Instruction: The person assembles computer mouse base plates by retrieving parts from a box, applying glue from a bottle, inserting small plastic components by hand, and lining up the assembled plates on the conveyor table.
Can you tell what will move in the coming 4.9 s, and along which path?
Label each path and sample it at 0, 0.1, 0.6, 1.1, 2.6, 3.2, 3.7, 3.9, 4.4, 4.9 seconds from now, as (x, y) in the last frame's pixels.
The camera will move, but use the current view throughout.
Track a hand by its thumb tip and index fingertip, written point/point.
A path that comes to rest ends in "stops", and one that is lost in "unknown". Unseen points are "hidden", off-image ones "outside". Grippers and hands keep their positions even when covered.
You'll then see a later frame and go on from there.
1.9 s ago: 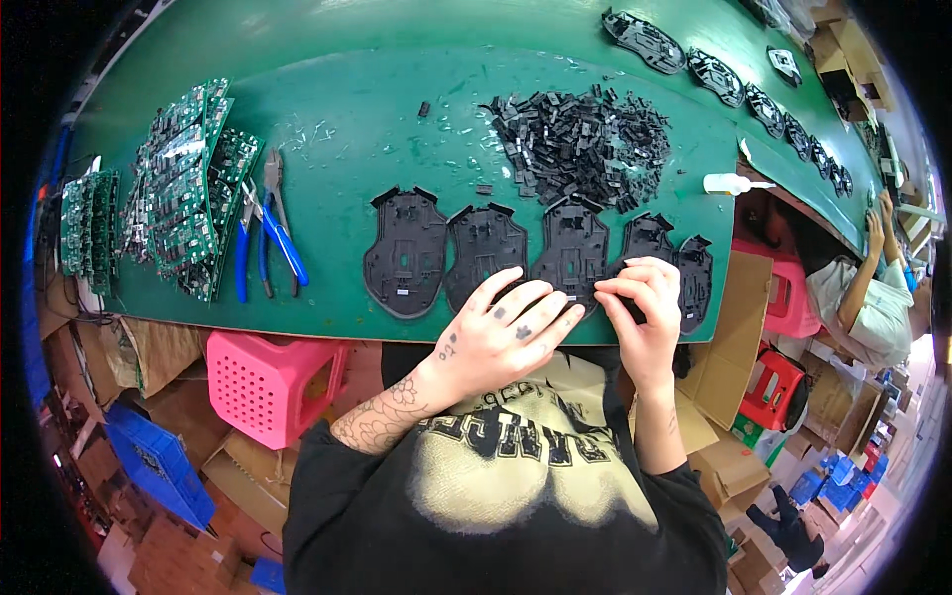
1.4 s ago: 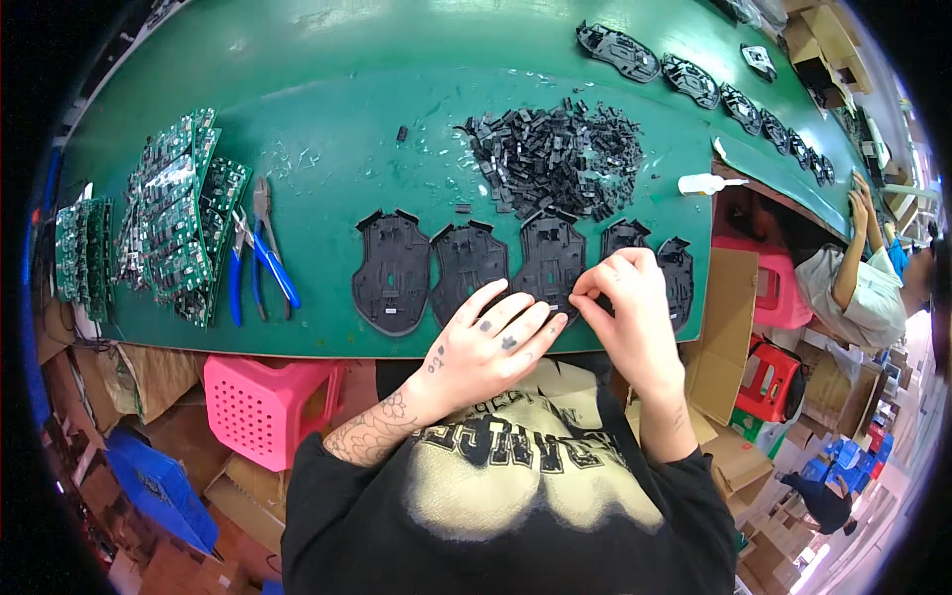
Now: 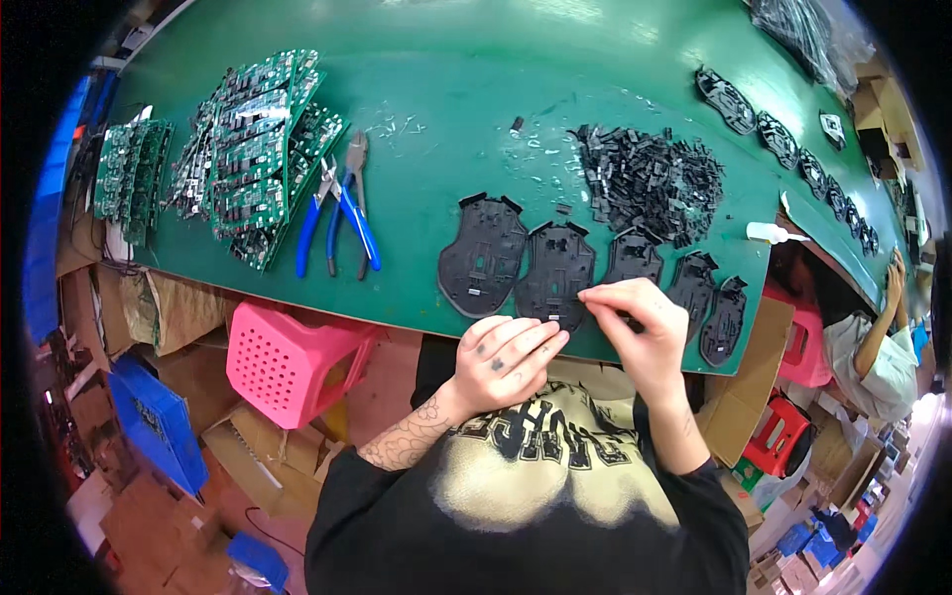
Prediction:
left hand: (535, 357)/(560, 337) (536, 354)/(560, 334) (533, 353)/(563, 336) (512, 363)/(537, 353) (476, 324)/(498, 311) (482, 328)/(499, 307) (483, 328)/(499, 306) (481, 328)/(497, 306) (478, 323)/(497, 305) (459, 325)/(477, 293)
right hand: (597, 305)/(595, 290) (584, 315)/(584, 300) (580, 319)/(585, 309) (688, 227)/(691, 216) (548, 295)/(543, 281) (511, 290)/(509, 277) (509, 288)/(509, 277) (511, 290)/(512, 278) (509, 284)/(509, 274) (751, 232)/(780, 217)

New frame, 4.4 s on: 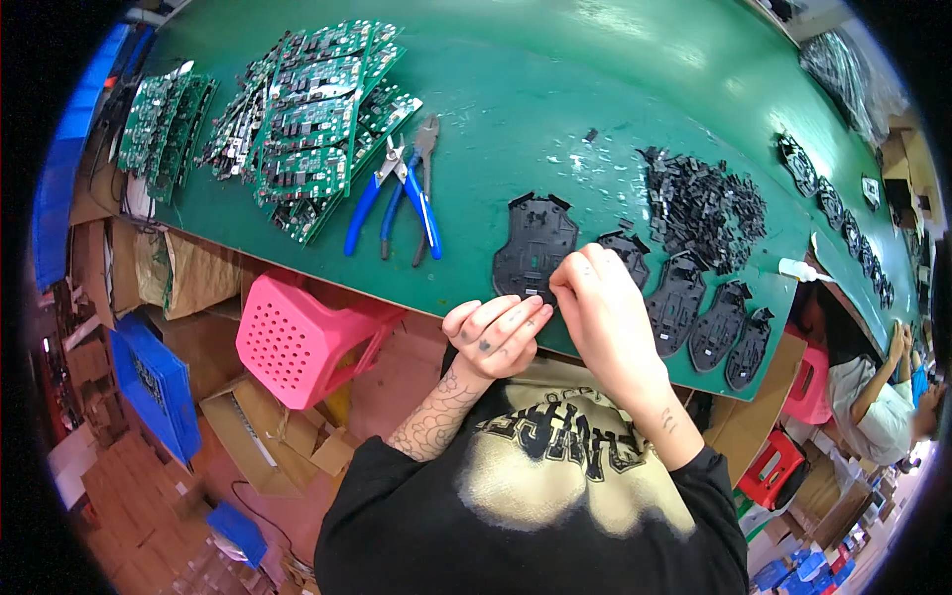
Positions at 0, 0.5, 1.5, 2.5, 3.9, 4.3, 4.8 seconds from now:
small white glue bottle: (799, 271) (787, 271) (762, 407) (731, 407) (668, 376) (666, 367) (626, 328)
left hand: (525, 325)/(546, 310) (505, 325)/(528, 296) (465, 277)/(479, 256) (472, 284)/(490, 266) (504, 324)/(521, 306) (507, 325)/(523, 308) (517, 329)/(531, 320)
right hand: (564, 291)/(567, 281) (783, 272)/(810, 260) (772, 391)/(763, 403) (726, 390)/(731, 394) (622, 361)/(663, 351) (624, 353)/(660, 343) (572, 313)/(611, 305)

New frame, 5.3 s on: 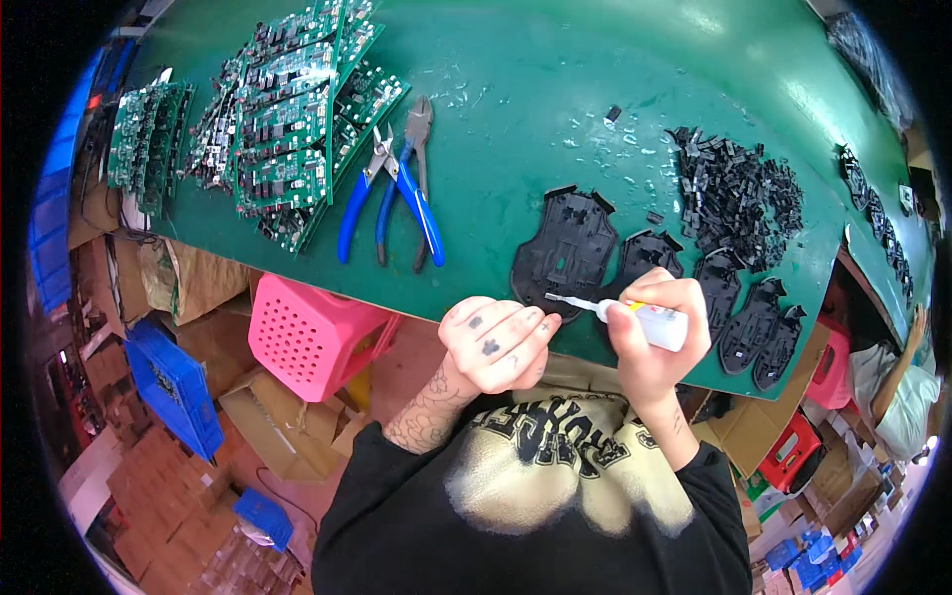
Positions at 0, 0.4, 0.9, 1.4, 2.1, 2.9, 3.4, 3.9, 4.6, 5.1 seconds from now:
black mouse base plate: (565, 253) (565, 253) (548, 262) (569, 225) (735, 230) (801, 131) (819, 152) stops
black mouse base plate: (717, 287) (717, 287) (717, 287) (717, 287) (717, 287) (717, 287) (717, 287) (685, 322) (744, 256) (776, 196)
small white glue bottle: (649, 323) (663, 164) (613, 64) stops
left hand: (537, 327)/(551, 319) (552, 261)/(560, 206) (542, 237)/(515, 198) (555, 196)/(530, 140) (747, 213)/(758, 154) (804, 125)/(788, 90) (819, 147)/(804, 120) (688, 294)/(702, 259) (737, 242)/(744, 200) (776, 158)/(763, 118)
right hand: (592, 308)/(631, 294) (641, 178)/(641, 147) (612, 94)/(614, 42) (622, 138)/(625, 128) (760, 226)/(754, 190) (825, 270)/(825, 257) (812, 226)/(809, 212) (731, 155)/(737, 153) (758, 267)/(762, 252) (818, 245)/(812, 220)

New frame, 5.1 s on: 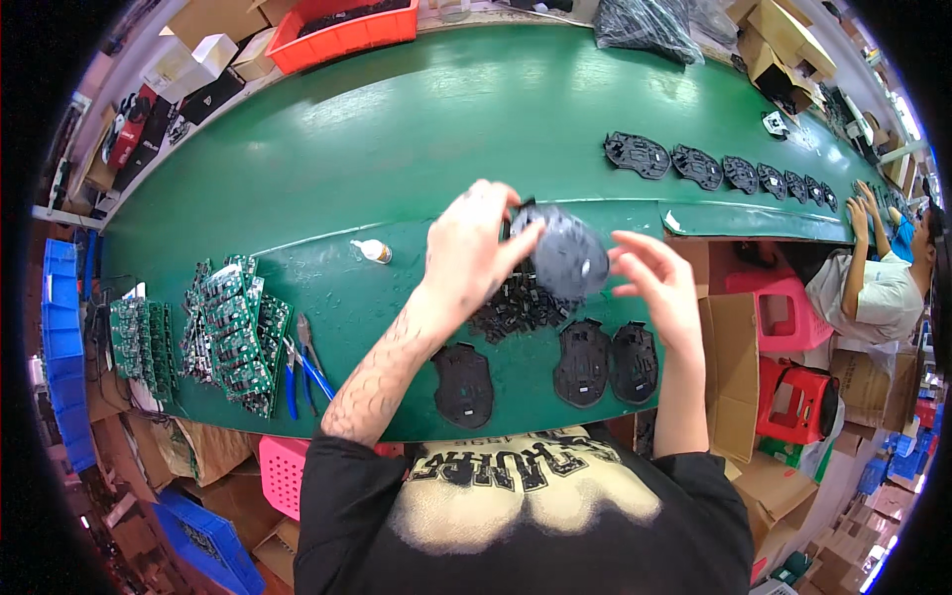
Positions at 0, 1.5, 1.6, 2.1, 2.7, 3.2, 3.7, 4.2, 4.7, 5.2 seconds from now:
black mouse base plate: (562, 250) (582, 159) (604, 159) stops
black mouse base plate: (582, 363) (582, 363) (582, 363) (569, 375) (513, 327) (551, 325) (598, 336) (600, 328) (595, 303) (507, 172)
left hand: (541, 224)/(515, 200) (580, 173)/(542, 158) (602, 278)/(576, 243) (563, 357)/(562, 326) (480, 322)/(477, 277) (521, 322)/(517, 276) (575, 331)/(579, 281) (581, 325)/(586, 275) (576, 288)/(576, 248) (485, 167)/(463, 157)
right hand: (623, 263)/(617, 241) (685, 302)/(677, 292) (679, 300)/(672, 291) (572, 266)/(573, 256) (574, 278)/(578, 269) (558, 325)/(561, 314) (597, 327)/(593, 301) (604, 320)/(598, 289) (603, 295)/(597, 261) (669, 311)/(667, 297)

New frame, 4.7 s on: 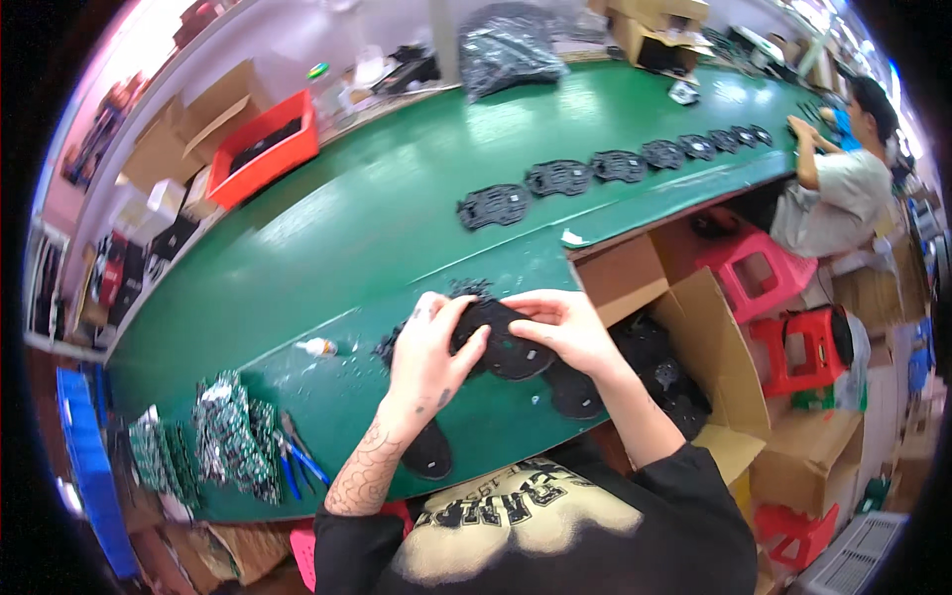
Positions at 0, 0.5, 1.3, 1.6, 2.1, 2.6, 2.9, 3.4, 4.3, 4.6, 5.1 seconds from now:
black mouse base plate: (503, 339) (420, 249) (432, 231) (458, 228) stops
black mouse base plate: (574, 390) (574, 390) (574, 390) (574, 390) (563, 387) (434, 438) (428, 422) (433, 381) (480, 353) (413, 274) (407, 251)
left hand: (481, 331)/(469, 298) (395, 252)/(378, 249) (409, 241)/(383, 236) (549, 331)/(528, 292) (549, 374)/(532, 350) (413, 437)/(397, 419) (407, 420)/(389, 403) (419, 380)/(397, 362) (456, 345)/(432, 326) (390, 271)/(371, 268) (388, 253)/(364, 250)
right hand: (512, 329)/(502, 301) (593, 321)/(589, 308) (582, 344)/(582, 339) (604, 340)/(600, 334) (613, 325)/(608, 316) (477, 313)/(480, 307) (478, 316)/(479, 309) (457, 358)/(453, 351) (486, 339)/(478, 314) (567, 314)/(571, 291) (579, 332)/(577, 325)

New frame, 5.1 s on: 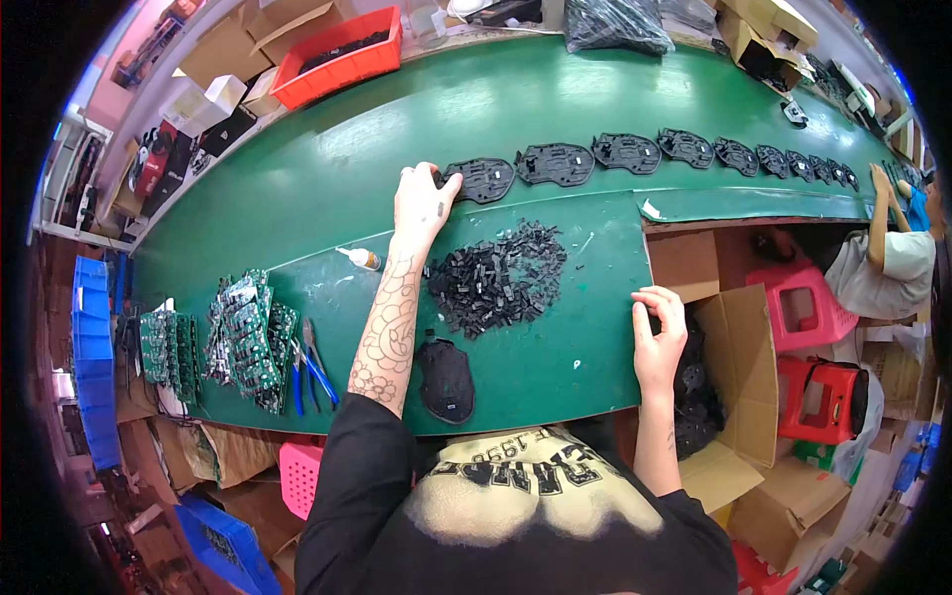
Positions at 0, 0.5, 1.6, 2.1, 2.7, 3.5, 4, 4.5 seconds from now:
black mouse base plate: (445, 381) (445, 381) (459, 360) (473, 336) (500, 335) (442, 190) (437, 184) (507, 219)
black mouse base plate: (476, 180) (501, 172) stops
left hand: (455, 178)/(430, 171) (448, 207)/(431, 172) (451, 350)/(431, 335) (470, 328)/(445, 318) (488, 316)/(465, 301) (418, 183)/(394, 186) (411, 179)/(383, 189) (571, 404)/(604, 364)
right hand: (636, 306)/(635, 299) (632, 299)/(633, 290) (545, 305)/(532, 293) (508, 323)/(510, 315) (518, 320)/(512, 298) (688, 312)/(680, 301) (619, 413)/(614, 406) (573, 377)/(572, 377)

